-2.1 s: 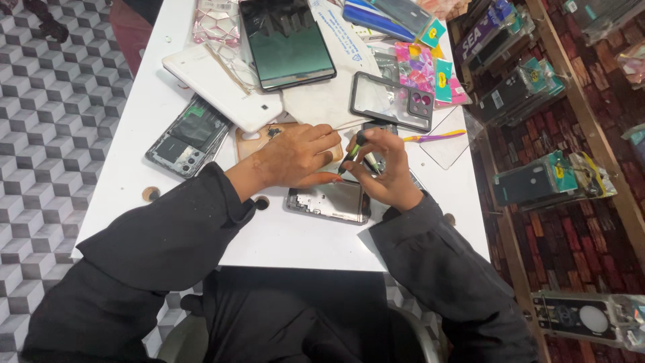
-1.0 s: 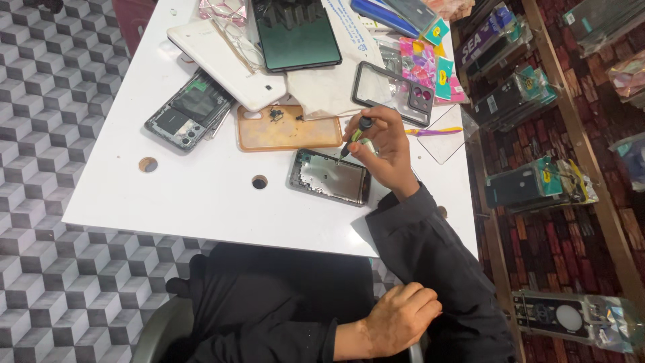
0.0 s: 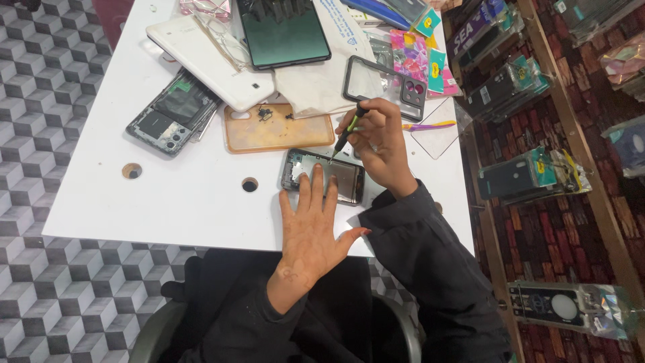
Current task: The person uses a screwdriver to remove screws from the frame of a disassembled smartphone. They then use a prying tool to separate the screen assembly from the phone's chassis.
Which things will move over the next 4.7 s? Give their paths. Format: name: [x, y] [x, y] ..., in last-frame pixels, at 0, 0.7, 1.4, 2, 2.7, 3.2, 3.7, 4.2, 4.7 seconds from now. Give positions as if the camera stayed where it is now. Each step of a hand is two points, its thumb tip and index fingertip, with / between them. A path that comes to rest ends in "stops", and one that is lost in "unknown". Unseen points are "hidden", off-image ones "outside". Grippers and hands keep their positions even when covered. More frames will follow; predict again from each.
left hand: [367, 229]/[329, 178] [368, 230]/[331, 177] [368, 230]/[331, 178] [366, 230]/[330, 178] [362, 222]/[334, 178] [351, 217]/[334, 178] stops

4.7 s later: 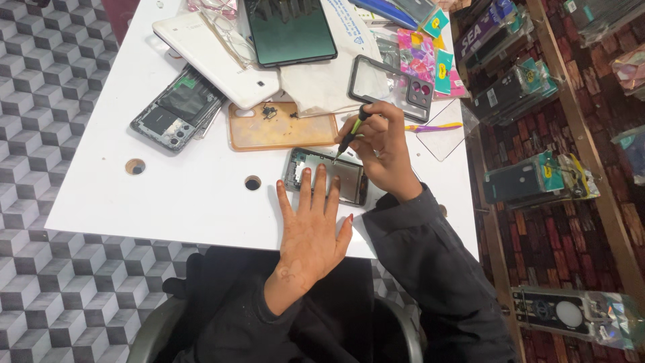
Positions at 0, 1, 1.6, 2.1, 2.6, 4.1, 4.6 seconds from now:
green and black screwdriver: [351, 134] [350, 144] [336, 157] [326, 155] [328, 118] hidden hidden
right hand: [353, 146]/[367, 111] [349, 159]/[351, 120] [338, 161]/[331, 136] [339, 164]/[334, 147] [331, 122]/[334, 109] [509, 128]/[517, 127] [516, 139]/[531, 140]

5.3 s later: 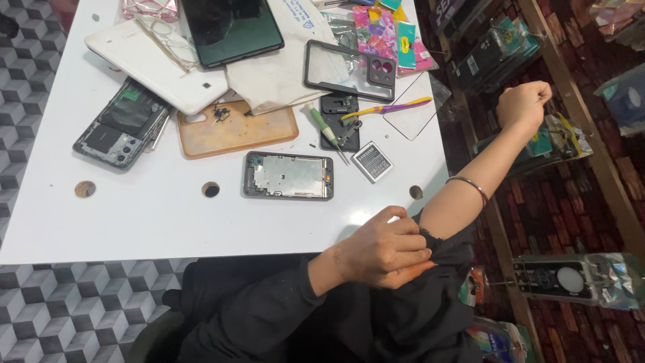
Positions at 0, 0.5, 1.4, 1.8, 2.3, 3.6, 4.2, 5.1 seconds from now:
green and black screwdriver: hidden hidden hidden hidden hidden [279, 121] [267, 130] [253, 144]
purple and yellow toothbrush: [386, 109] [386, 109] [386, 109] [386, 109] [386, 130] [347, 128] stops
left hand: [428, 270]/[423, 260] [425, 265]/[424, 254] [431, 251]/[429, 227] [413, 213]/[403, 208] [361, 193]/[359, 175] [253, 203]/[236, 167] stops
right hand: [496, 109]/[512, 109] [494, 110]/[511, 110] [481, 122]/[497, 117] [466, 120]/[477, 112] [467, 124]/[472, 113] [280, 123]/[293, 82] [265, 131]/[279, 96] [257, 161]/[249, 126]

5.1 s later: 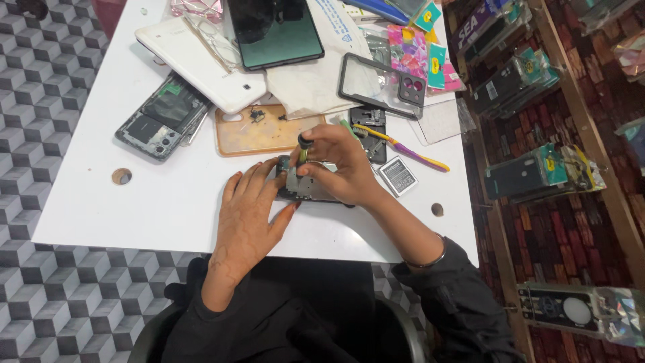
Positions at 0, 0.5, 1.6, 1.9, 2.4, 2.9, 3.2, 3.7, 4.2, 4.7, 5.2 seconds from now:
green and black screwdriver: [303, 155] [300, 154] [292, 157] [292, 159] [293, 159] [292, 161] [295, 168] [296, 164] [319, 141] stops
left hand: [294, 207]/[283, 173] [294, 204]/[283, 170] [285, 209]/[280, 180] [282, 204]/[280, 188] [280, 206]/[284, 187] [307, 207]/[291, 175] [311, 205]/[295, 170] [311, 206]/[295, 173] [295, 197]/[295, 196] [288, 197]/[295, 194] [290, 185]/[298, 174]
right hand: [302, 171]/[305, 138] [299, 173]/[302, 138] [296, 172]/[288, 137] [302, 167]/[292, 133] [297, 173]/[293, 136] [295, 178]/[292, 141] [296, 181]/[295, 148] [302, 176]/[297, 147] [318, 151]/[320, 120] stops

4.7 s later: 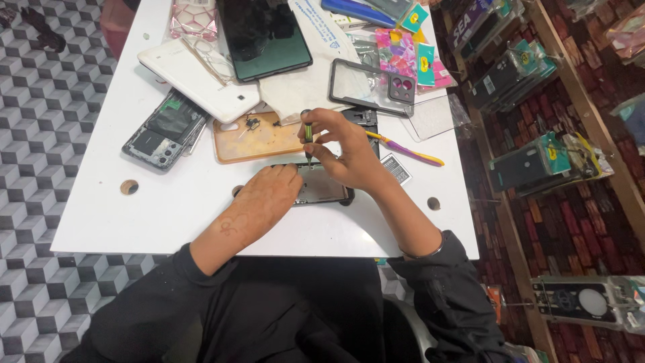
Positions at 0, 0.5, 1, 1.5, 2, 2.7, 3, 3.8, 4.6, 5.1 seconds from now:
green and black screwdriver: [308, 136] [310, 140] [309, 132] [307, 127] [304, 127] [303, 127] [304, 126] [302, 125] [302, 126] [305, 122]
left hand: [285, 194]/[291, 191] [286, 183]/[293, 173] [272, 135]/[291, 121] [262, 122]/[279, 119] [260, 129]/[291, 105] [264, 131]/[293, 109] [265, 130]/[289, 115] [268, 136]/[292, 127] [275, 137]/[291, 132] [286, 161]/[272, 147]
right hand: [308, 146]/[306, 116] [310, 149]/[309, 120] [310, 142]/[308, 113] [306, 137]/[306, 103] [302, 135]/[303, 101] [301, 134]/[302, 100] [301, 134]/[302, 101] [300, 134]/[301, 99] [300, 138]/[300, 100] [301, 129]/[312, 95]

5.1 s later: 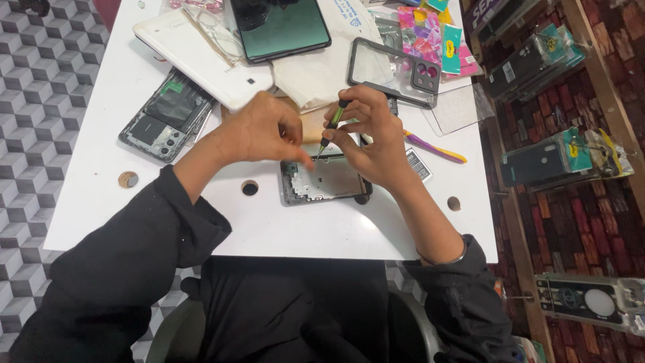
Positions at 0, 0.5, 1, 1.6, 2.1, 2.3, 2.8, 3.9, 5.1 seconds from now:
green and black screwdriver: [334, 123] [340, 113] [339, 111] [341, 114] [375, 89] [366, 132] [357, 143] [351, 153] [361, 149]
black smartphone chassis: [324, 179] [325, 178] [324, 181] [326, 184] [326, 188] [326, 188] [326, 188] [317, 197] [322, 192]
silver screen assembly plate: [326, 179] [326, 179] [327, 180] [328, 184] [325, 179] [314, 144] [313, 142] [322, 189] [323, 189]
left hand: [307, 164]/[292, 147] [292, 205]/[268, 172] [287, 206]/[269, 184] [297, 206]/[306, 158] [307, 168]/[298, 160] [295, 138]/[294, 137] [302, 119]/[308, 121] [306, 204]/[317, 164] [312, 215]/[333, 169]
right hand: [328, 130]/[345, 93] [332, 116]/[354, 74] [331, 115]/[355, 73] [336, 110]/[350, 78] [374, 103]/[383, 69] [353, 160]/[357, 107] [355, 161]/[349, 120] [354, 178]/[345, 148] [355, 169]/[359, 158]

